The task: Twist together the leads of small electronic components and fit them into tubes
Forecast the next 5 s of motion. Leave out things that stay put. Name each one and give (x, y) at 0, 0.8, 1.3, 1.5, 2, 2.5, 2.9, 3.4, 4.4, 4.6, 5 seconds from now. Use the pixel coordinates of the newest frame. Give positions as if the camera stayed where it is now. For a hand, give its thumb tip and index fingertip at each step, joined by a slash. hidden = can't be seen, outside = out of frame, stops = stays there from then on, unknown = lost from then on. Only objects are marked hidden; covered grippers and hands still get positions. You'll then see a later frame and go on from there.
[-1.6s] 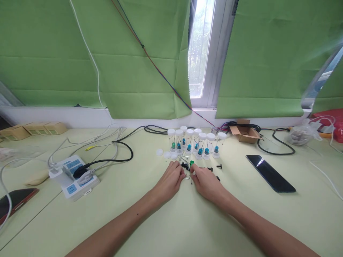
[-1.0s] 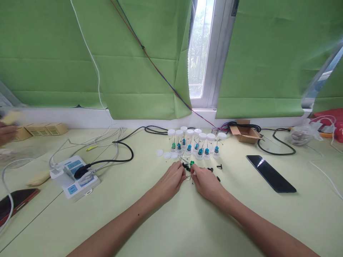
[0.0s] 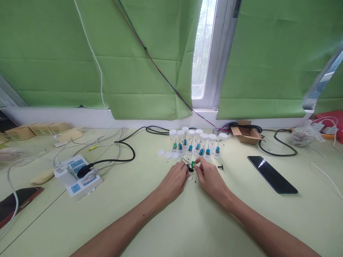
black component with wire leads: (190, 169) (190, 167) (187, 166) (188, 168) (190, 170) (188, 172) (188, 172) (184, 165) (186, 167) (186, 167) (180, 163)
left hand: (188, 173)/(189, 178) (188, 170)/(188, 172) (187, 169)/(188, 170) (190, 170)/(191, 168) (192, 174)/(193, 171) (191, 174)/(191, 173) (190, 174)/(191, 175) (187, 167)/(187, 165) (189, 169)/(190, 167) (189, 169)/(192, 163) (184, 164)/(187, 161)
right hand: (196, 166)/(195, 166) (196, 162)/(196, 169) (205, 155)/(204, 159) (208, 152)/(207, 155) (210, 150)/(209, 153) (204, 154)/(204, 158) (204, 154)/(204, 158) (203, 155)/(205, 162) (200, 158)/(201, 164) (200, 158)/(199, 162) (199, 159)/(196, 150)

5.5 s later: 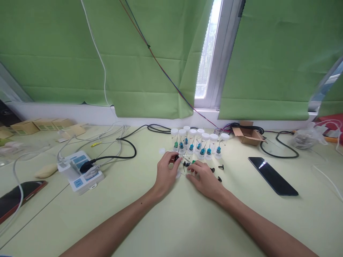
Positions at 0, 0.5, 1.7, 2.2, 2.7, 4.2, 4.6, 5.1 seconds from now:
black component with wire leads: (176, 158) (175, 156) (172, 159) (170, 157) (171, 158) (175, 161) (184, 167) (189, 170)
round white tube cap: (178, 175) (178, 175) (178, 175) (177, 173) (186, 175) hidden (190, 173) hidden
left hand: (181, 158)/(181, 157) (179, 157)/(179, 155) (181, 157)/(179, 159) (176, 155)/(175, 156) (178, 156)/(176, 158) (181, 161)/(181, 160) (189, 167)/(189, 166) (195, 173)/(195, 170)
right hand: (189, 175)/(187, 173) (191, 174)/(190, 177) (190, 173)/(188, 173) (182, 185)/(177, 179) (182, 174)/(179, 168) (184, 166)/(182, 172) (194, 164)/(193, 167) (194, 164)/(193, 167)

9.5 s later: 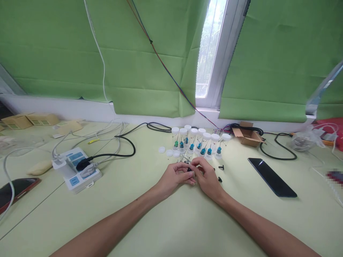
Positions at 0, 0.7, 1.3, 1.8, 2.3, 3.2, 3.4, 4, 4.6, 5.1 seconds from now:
black component with wire leads: (189, 170) (188, 168) (182, 162) (180, 162) (180, 161) (181, 163) (181, 163) (181, 162) (186, 165) (186, 167)
round white tube cap: hidden hidden (191, 169) (197, 170) hidden hidden hidden hidden (199, 174) (199, 174)
left hand: (194, 173)/(195, 169) (193, 170)/(192, 167) (188, 163)/(185, 161) (187, 162)/(184, 160) (188, 162)/(183, 160) (188, 164)/(184, 162) (188, 164)/(184, 162) (187, 163)/(184, 161) (192, 168)/(188, 165) (187, 160)/(189, 166)
right hand: (192, 165)/(191, 168) (197, 161)/(195, 160) (192, 171)/(187, 163) (197, 172)/(189, 167) (191, 170)/(188, 172) (188, 170)/(188, 174) (189, 169)/(188, 174) (192, 163)/(190, 167) (199, 161)/(197, 164) (197, 162)/(196, 165)

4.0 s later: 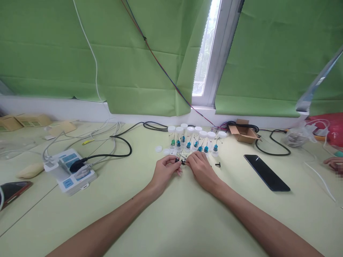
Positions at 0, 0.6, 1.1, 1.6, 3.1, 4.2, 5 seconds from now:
black component with wire leads: (177, 161) (182, 163) (182, 166) (182, 167) stops
left hand: (183, 162)/(180, 160) (188, 167)/(185, 164) (183, 159)/(186, 165) (184, 159)/(185, 165) (184, 160)/(184, 166) (186, 162)/(186, 169) (185, 161)/(185, 169)
right hand: (188, 162)/(187, 166) (196, 159)/(194, 163) (194, 161)/(193, 164) (193, 164)/(190, 164) (188, 170)/(183, 171) (187, 167)/(185, 172) (189, 166)/(187, 171)

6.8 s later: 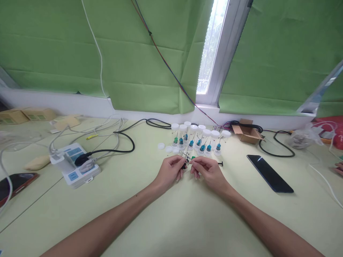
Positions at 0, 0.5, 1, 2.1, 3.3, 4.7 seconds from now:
black component with wire leads: (184, 166) (184, 164) (185, 163) (183, 159) stops
right hand: (193, 162)/(190, 166) (193, 161)/(190, 165) (195, 161)/(191, 164) (197, 158)/(197, 162) (198, 157)/(198, 164) (195, 158)/(194, 156)

